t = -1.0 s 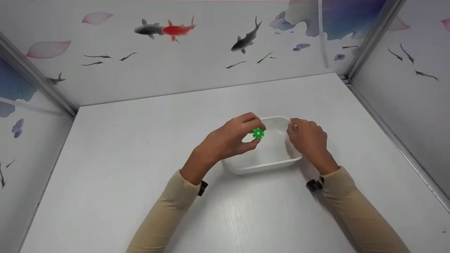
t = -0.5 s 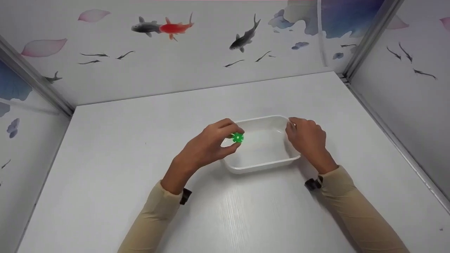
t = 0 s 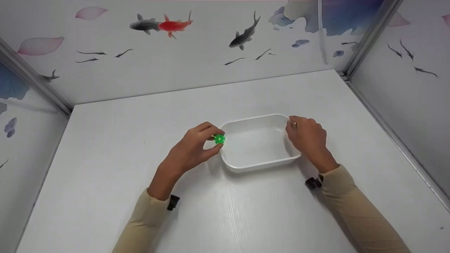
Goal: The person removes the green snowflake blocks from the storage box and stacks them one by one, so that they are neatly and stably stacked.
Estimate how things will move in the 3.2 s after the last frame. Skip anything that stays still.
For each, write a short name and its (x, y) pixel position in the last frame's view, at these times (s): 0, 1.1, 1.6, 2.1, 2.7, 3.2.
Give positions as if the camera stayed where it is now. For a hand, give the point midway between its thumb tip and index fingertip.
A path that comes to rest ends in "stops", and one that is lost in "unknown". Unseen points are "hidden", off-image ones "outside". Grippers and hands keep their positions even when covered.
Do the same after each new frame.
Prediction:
green snowflake block: (219, 139) (197, 149) stops
left hand: (226, 142) (203, 151) (203, 153) (203, 153) (204, 153) (203, 144)

